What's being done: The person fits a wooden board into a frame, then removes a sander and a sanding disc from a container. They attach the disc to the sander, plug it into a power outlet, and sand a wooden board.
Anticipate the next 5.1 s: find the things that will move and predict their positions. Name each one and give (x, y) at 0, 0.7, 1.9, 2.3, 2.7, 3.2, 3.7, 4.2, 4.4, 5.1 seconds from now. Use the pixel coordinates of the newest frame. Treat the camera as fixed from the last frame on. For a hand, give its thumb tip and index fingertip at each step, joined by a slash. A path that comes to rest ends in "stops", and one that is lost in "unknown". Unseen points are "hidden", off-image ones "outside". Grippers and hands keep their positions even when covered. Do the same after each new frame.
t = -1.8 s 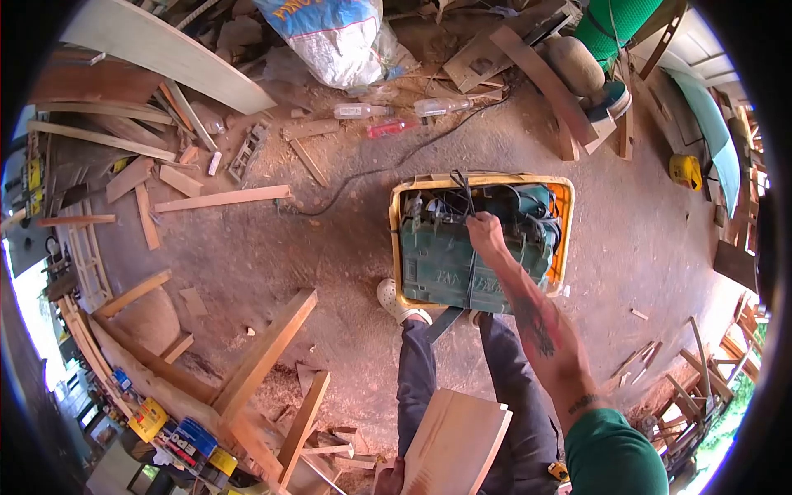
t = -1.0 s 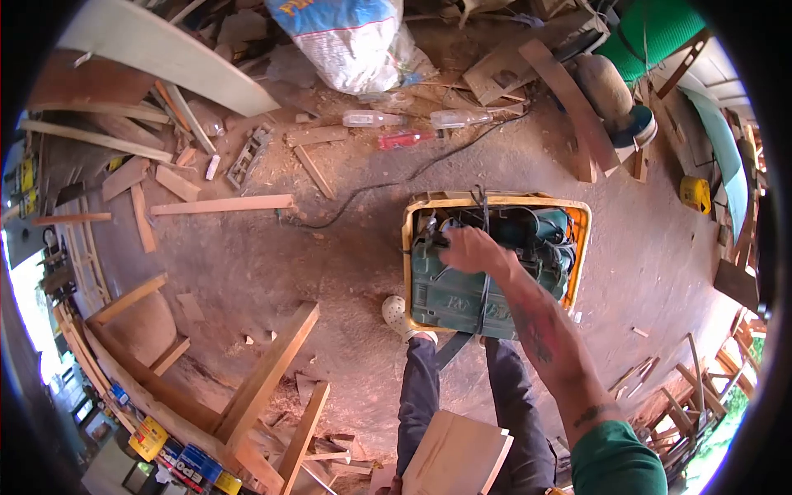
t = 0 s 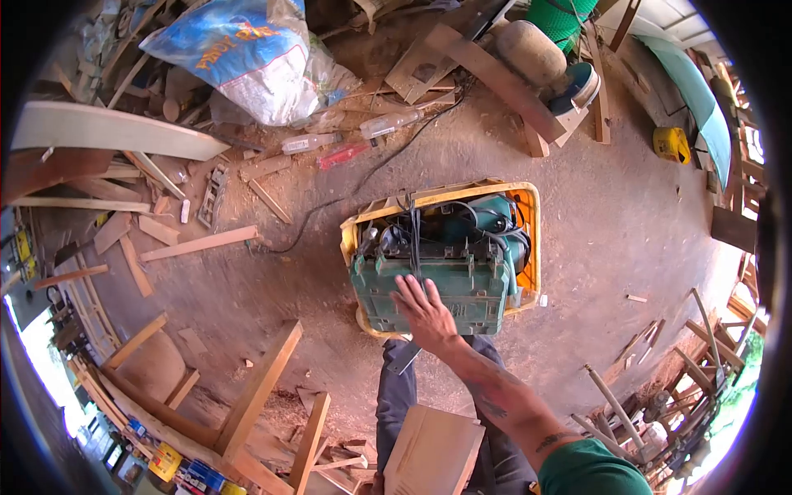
wide light wooden board: (431, 455) outside outside outside stops
black rubber tie strap: (415, 241) (415, 241) (415, 241) (415, 241) (415, 241) (415, 241) (420, 233) (426, 246) (425, 257) (433, 249)
left hand: (380, 469)/(382, 485) outside (192, 494)/(198, 488) outside (342, 491)/(337, 481) (445, 370)/(445, 363) (414, 248)/(406, 244) (435, 241)/(441, 245) (439, 245)/(443, 248) (456, 243)/(447, 235)
right hand: (413, 321)/(397, 292) (458, 453)/(425, 450) outside (545, 357)/(556, 349) (634, 389)/(639, 378) (587, 321)/(586, 318) (549, 274)/(547, 269) (587, 219)/(582, 216) (487, 199)/(493, 205) (404, 221)/(417, 222)

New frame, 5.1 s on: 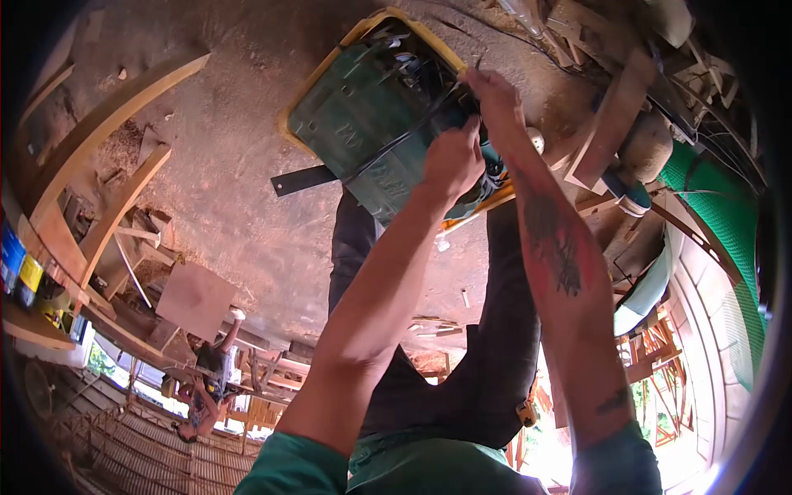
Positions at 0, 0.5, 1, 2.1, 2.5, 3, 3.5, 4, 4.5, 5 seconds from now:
dark green tool case: (371, 139) (371, 139) (371, 139) (371, 139) (377, 146) (389, 153) (551, 152) (535, 2) stops
black rubber tie strap: (433, 114) (458, 267) (315, 247) (300, 208) (293, 204) stops
black and yellow sanding disc: hidden hidden hidden hidden hidden hidden (397, 68) (397, 68) (362, 86) (385, 178)
left hand: (478, 144)/(477, 128) (452, 182)/(471, 144) (323, 298)/(325, 295) (486, 304)/(485, 275) (285, 267)/(261, 267) (368, 199)/(383, 199) (454, 223)/(443, 188) (363, 105)/(352, 88) (340, 93)/(353, 85) (365, 216)/(371, 204)
right hand: (465, 75)/(464, 88) (484, 411)/(483, 413) (557, 259)/(580, 223) (562, 298)/(545, 275) (423, 145)/(442, 106) (407, 176)/(438, 106) (638, 195)/(623, 172) (567, 13)/(557, 13) (557, 97)/(568, 91) (394, 174)/(385, 164)

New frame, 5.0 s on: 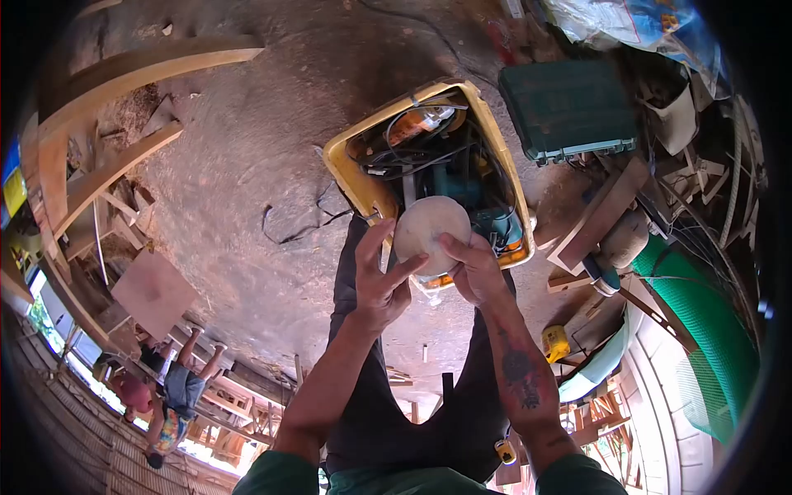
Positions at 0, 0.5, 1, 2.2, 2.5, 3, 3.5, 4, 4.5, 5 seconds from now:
black and yellow sanding disc: (432, 235) (422, 257) (408, 275) (415, 292) (418, 300) (423, 312) (427, 323) (428, 325) (430, 320) (428, 313)
teal circular saw: (448, 183) (448, 183) (448, 183) (431, 204) (417, 213) (417, 210) (422, 248) (436, 245) (431, 240) (428, 236)
left hand: (407, 265)/(427, 256) (394, 260)/(400, 231) (365, 261)/(386, 253) (412, 256)/(404, 236) (401, 255)/(391, 245) (395, 250)/(396, 247) (437, 293)/(428, 283) (437, 299)/(430, 295) (436, 291)/(428, 285) (434, 283)/(423, 278)
right hand: (446, 235)/(432, 222) (433, 281)/(416, 256) (461, 260)/(477, 228) (418, 224)/(441, 214) (388, 232)/(414, 216) (394, 250)/(408, 230) (456, 339)/(456, 312) (459, 164)/(462, 164) (461, 173)/(463, 145) (458, 163)/(459, 154)

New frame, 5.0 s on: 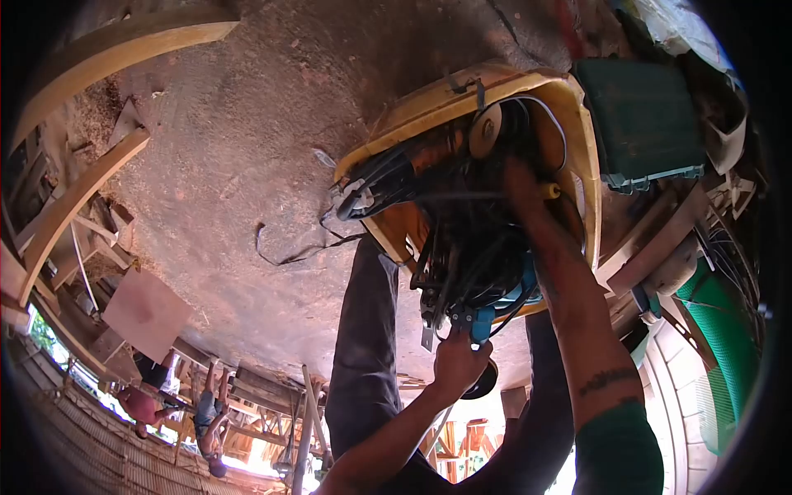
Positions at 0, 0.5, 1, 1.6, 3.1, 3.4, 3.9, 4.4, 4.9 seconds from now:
black and yellow sanding disc: (478, 377) (484, 379) (485, 347) (483, 409) (464, 411) (470, 397) outside outside outside
teal circular saw: (476, 278) (482, 287) (477, 271) (469, 220) stops
yellow-orange angle grinder sander: hidden (543, 222) (632, 361) (553, 363) (497, 355) (495, 352) outside outside outside
left hand: (485, 340)/(471, 334) (487, 342)/(475, 336) (478, 303)/(464, 291) (535, 386)/(536, 339) (520, 372)/(513, 374) (512, 362)/(506, 363) outside outside outside
right hand: (505, 172)/(505, 159) (560, 213)/(537, 179) (668, 367)/(646, 323) (562, 352)/(541, 331) (489, 164)/(486, 159) (504, 172)/(506, 170) (617, 423)/(597, 410) outside unknown

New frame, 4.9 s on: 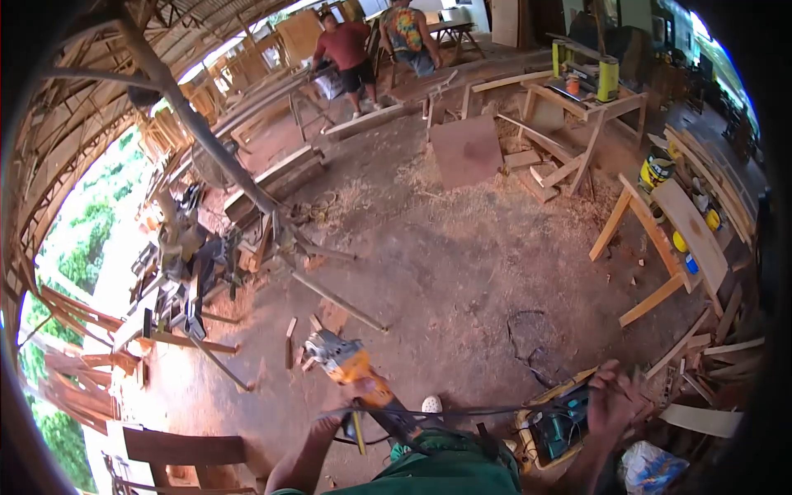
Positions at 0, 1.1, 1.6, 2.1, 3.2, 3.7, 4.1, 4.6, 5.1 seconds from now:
black and yellow sanding disc: (355, 428) (401, 444) (402, 454) (406, 458) (403, 458) (404, 458) (411, 441) (460, 450) (425, 477)
yellow-orange angle grinder sander: (369, 390) (451, 439) (450, 447) (453, 451) (459, 453) (460, 451) (459, 423) (524, 416) (542, 456)
left hand: (369, 386)/(373, 373) (436, 454)/(444, 441) (446, 465)/(466, 457) (459, 471)/(473, 453) (453, 473)/(463, 455) (457, 468)/(467, 451) (464, 442)/(471, 426) (521, 422)/(517, 411) outside
right hand: (634, 371)/(625, 375) (566, 393)/(553, 402) (571, 409)/(570, 409) (516, 440)/(526, 431) (492, 447)/(510, 430) (496, 449)/(499, 431) (563, 406)/(552, 405) (530, 408)/(523, 393) (521, 454)/(539, 427)

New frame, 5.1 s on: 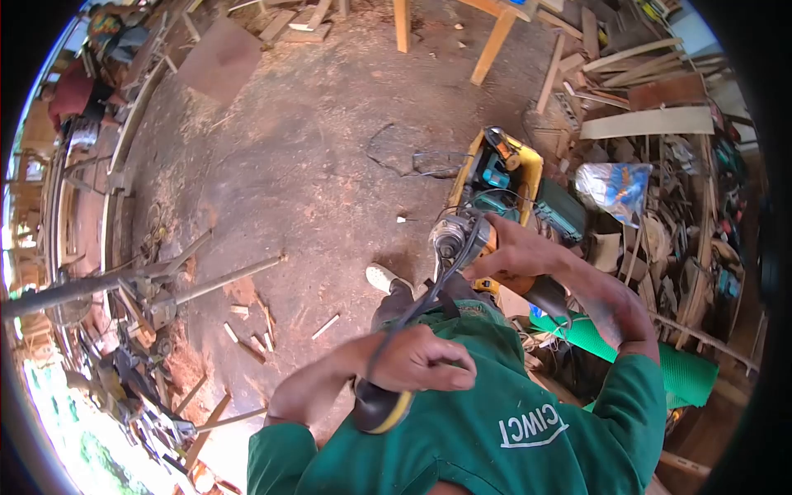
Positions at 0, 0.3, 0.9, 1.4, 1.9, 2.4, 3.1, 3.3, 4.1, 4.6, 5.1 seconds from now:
black and yellow sanding disc: (382, 406) (309, 358) (312, 337) (317, 312) (560, 81) (565, 117) (491, 306) (479, 271) outside (351, 435) (325, 462)
yellow-orange angle grinder sander: (497, 260) (496, 324) (570, 274) (610, 303) (596, 346) (604, 351) outside outside (608, 452) (435, 464) (343, 470)
left hand: (468, 383)/(468, 391) (318, 303)/(381, 325) (324, 295)/(327, 312) (361, 270)/(338, 266) (598, 131)/(586, 122) (583, 56)/(579, 71) (512, 267)/(510, 295) (485, 222)/(508, 247) (174, 489)/(196, 476) (318, 418)/(324, 413) (318, 461)/(300, 438)
right hand: (472, 276)/(466, 234) (469, 344)/(453, 314) (567, 255)/(547, 236) (623, 279)/(603, 269) (609, 328)/(597, 320) (622, 337)/(605, 329) unknown

